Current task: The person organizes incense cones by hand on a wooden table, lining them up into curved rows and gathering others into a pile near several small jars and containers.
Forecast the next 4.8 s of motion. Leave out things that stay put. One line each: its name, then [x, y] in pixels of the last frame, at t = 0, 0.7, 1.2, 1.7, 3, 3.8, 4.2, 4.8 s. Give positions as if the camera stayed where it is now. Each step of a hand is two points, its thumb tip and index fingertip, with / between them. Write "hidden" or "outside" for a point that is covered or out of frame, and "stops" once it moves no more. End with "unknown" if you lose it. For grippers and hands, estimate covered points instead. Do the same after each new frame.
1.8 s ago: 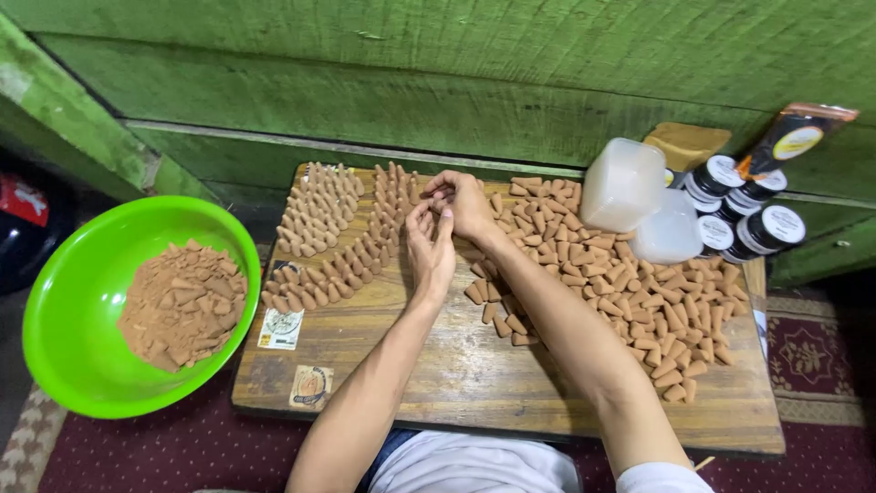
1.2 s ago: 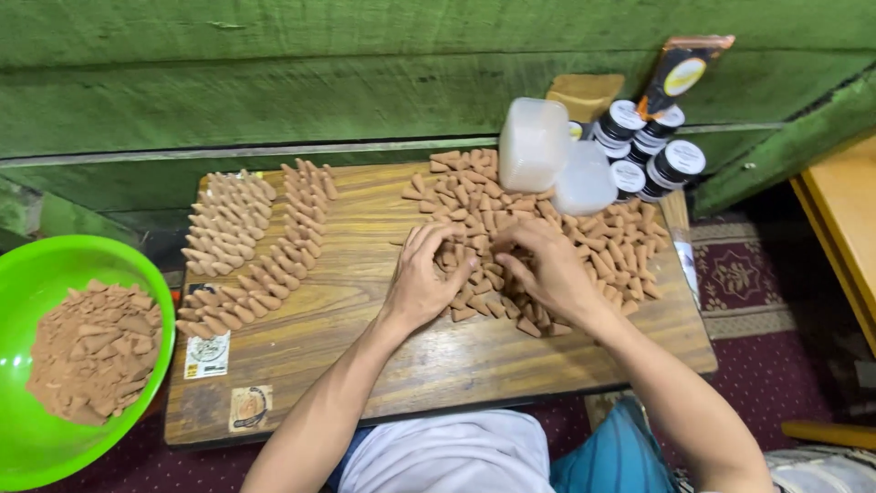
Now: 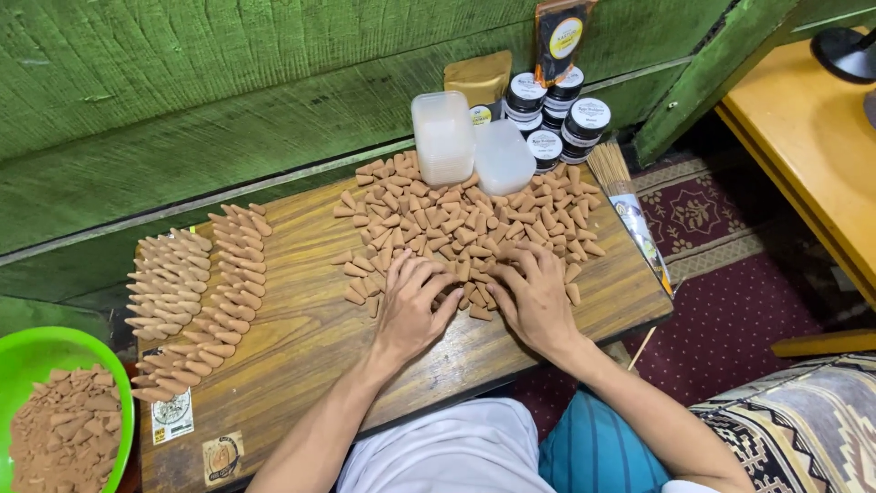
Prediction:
brown incense cone: hidden [392, 249] [289, 235] [267, 237] [281, 233] [259, 211] stops
left hand: [462, 292]/[458, 282] [390, 250]/[381, 240] [289, 244]/[267, 238] [272, 243]/[252, 246] [289, 242]/[260, 246] [280, 242]/[254, 248] [281, 241]/[259, 248] [289, 251]/[265, 254]
right hand: [488, 284]/[491, 273] [395, 259]/[391, 242] [281, 239]/[276, 226] [275, 246]/[267, 236] [276, 244]/[270, 235] [274, 212]/[257, 207] [275, 215]/[260, 209] [276, 240]/[265, 234]

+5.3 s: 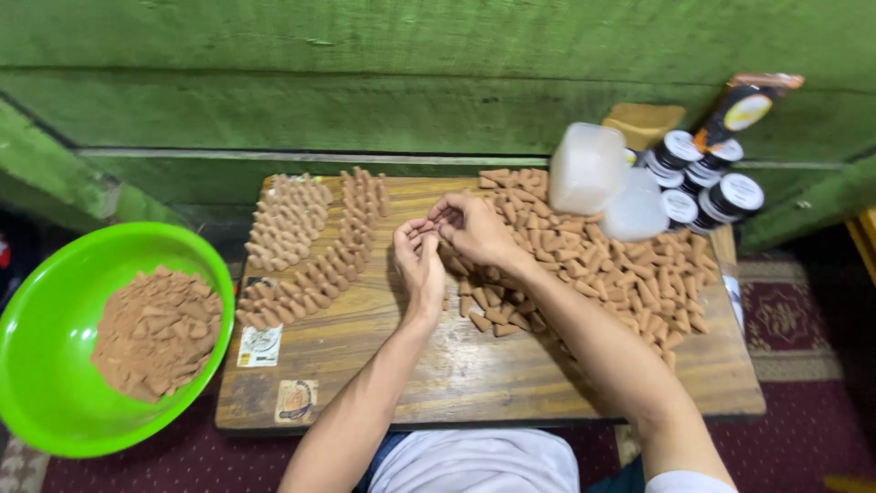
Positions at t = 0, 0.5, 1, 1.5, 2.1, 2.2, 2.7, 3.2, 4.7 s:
brown incense cone: hidden hidden hidden hidden [571, 274] [538, 270] [408, 232] [383, 226] [387, 225]
left hand: [434, 240]/[421, 224] [561, 317]/[557, 275] [580, 340]/[565, 293] [575, 333]/[561, 293] [554, 286]/[552, 268] [537, 279]/[533, 263] [413, 255]/[398, 235] [402, 246]/[373, 233] [407, 242]/[380, 233]
right hand: [441, 230]/[431, 220] [607, 293]/[609, 283] [612, 268]/[617, 258] [641, 283]/[643, 275] [577, 280]/[570, 261] [543, 274]/[537, 254] [410, 240]/[405, 221] [386, 235]/[381, 220] [392, 231]/[384, 220]

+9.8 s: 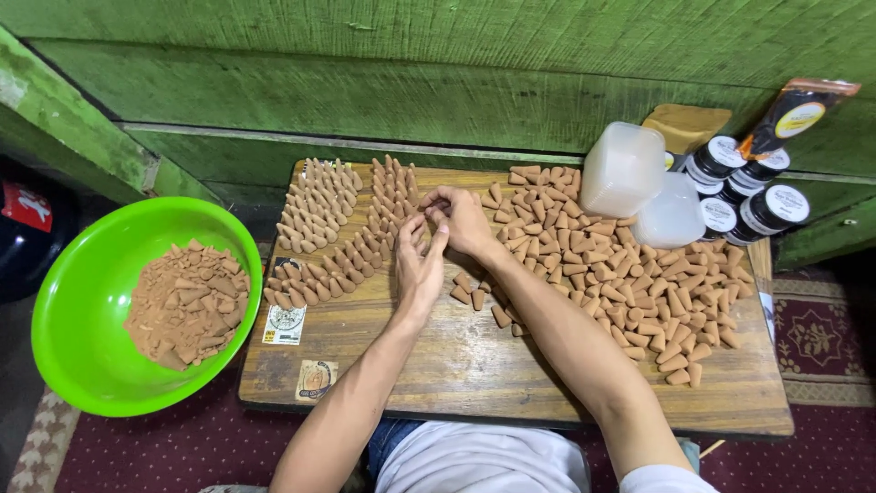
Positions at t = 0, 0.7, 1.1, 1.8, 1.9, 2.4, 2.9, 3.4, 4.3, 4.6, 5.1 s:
left hand: [447, 229]/[421, 220] [503, 268]/[495, 250] [533, 323]/[525, 287] [551, 339]/[546, 299] [551, 338]/[546, 297] [534, 313]/[538, 286] [525, 303]/[532, 264] [494, 278]/[497, 252] [498, 270]/[508, 253] [506, 274]/[505, 258] [524, 264]/[524, 252]
right hand: [428, 212]/[420, 206] [547, 251]/[546, 241] [616, 365]/[625, 348] [601, 349]/[614, 331] [601, 345]/[614, 330] [599, 352]/[606, 333] [599, 354]/[604, 335] [598, 351]/[605, 335] [600, 350]/[601, 334] [593, 347]/[599, 335] [538, 292]/[546, 278]

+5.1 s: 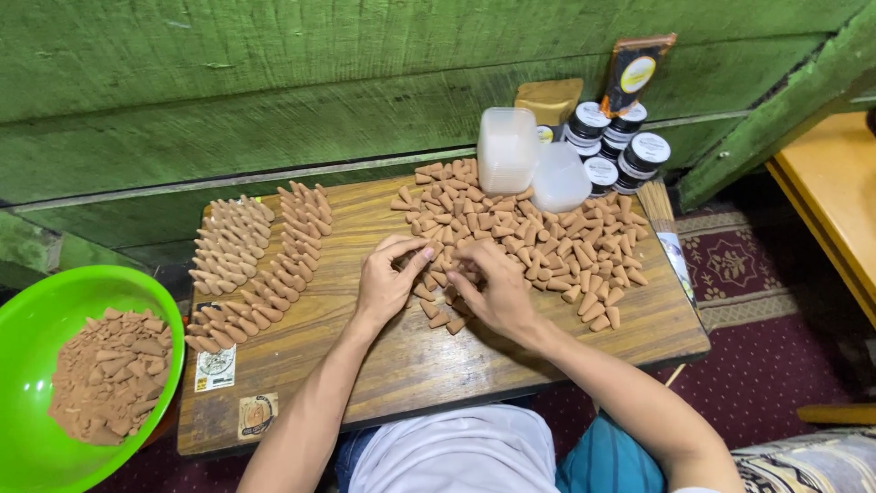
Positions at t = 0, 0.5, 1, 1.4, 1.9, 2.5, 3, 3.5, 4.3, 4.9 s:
brown incense cone: [428, 248] [363, 232] [343, 237] [336, 236] [336, 235] [323, 237] [322, 238] [322, 239] hidden hidden
left hand: [431, 251]/[429, 241] [360, 235]/[353, 223] [345, 270]/[330, 235] [354, 272]/[328, 240] [362, 270]/[327, 243] [361, 278]/[329, 245] [363, 278]/[330, 246] [362, 273]/[329, 247] [395, 279]/[376, 243] [454, 275]/[419, 232]
right hand: [449, 273]/[452, 259] [368, 239]/[363, 222] [339, 240]/[339, 224] [340, 244]/[327, 234] [347, 247]/[339, 235] [338, 245]/[327, 237] [336, 246]/[328, 239] [336, 247]/[328, 239] [444, 253]/[440, 246] [589, 252]/[622, 231]

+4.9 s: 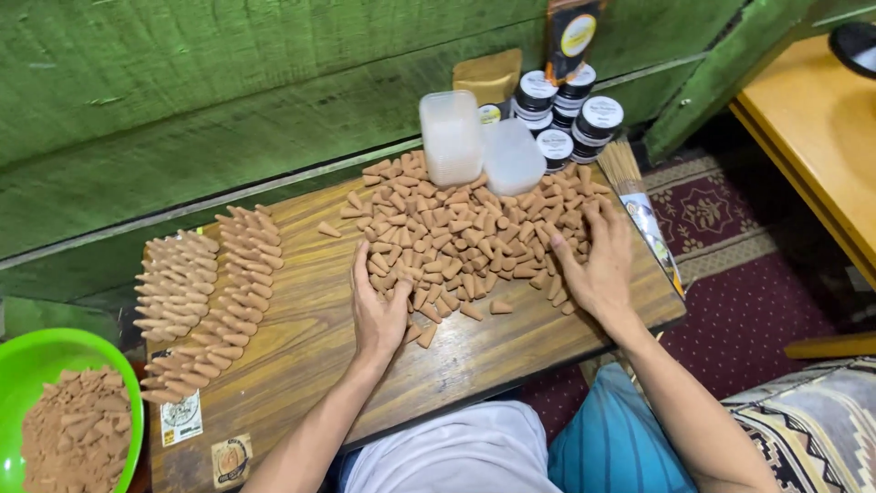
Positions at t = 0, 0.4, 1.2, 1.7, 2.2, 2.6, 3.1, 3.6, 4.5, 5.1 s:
brown incense cone: hidden hidden hidden [439, 277] [335, 279] [286, 278] [276, 277] [269, 276] stops
left hand: [410, 282]/[368, 241] [457, 283]/[398, 227] [453, 273]/[417, 236] [434, 286]/[430, 262] [329, 283]/[323, 271] [295, 298]/[272, 283] [302, 304]/[269, 283] [308, 308]/[272, 284] [298, 304]/[267, 285] [297, 300]/[272, 284]
right hand: [548, 236]/[580, 207] [538, 247]/[564, 214] [541, 249]/[556, 247] [453, 270]/[451, 260] [342, 288]/[331, 266] [295, 286]/[286, 271] [286, 281]/[282, 266] [274, 283]/[266, 269] [278, 279]/[268, 274] [292, 273]/[283, 265]

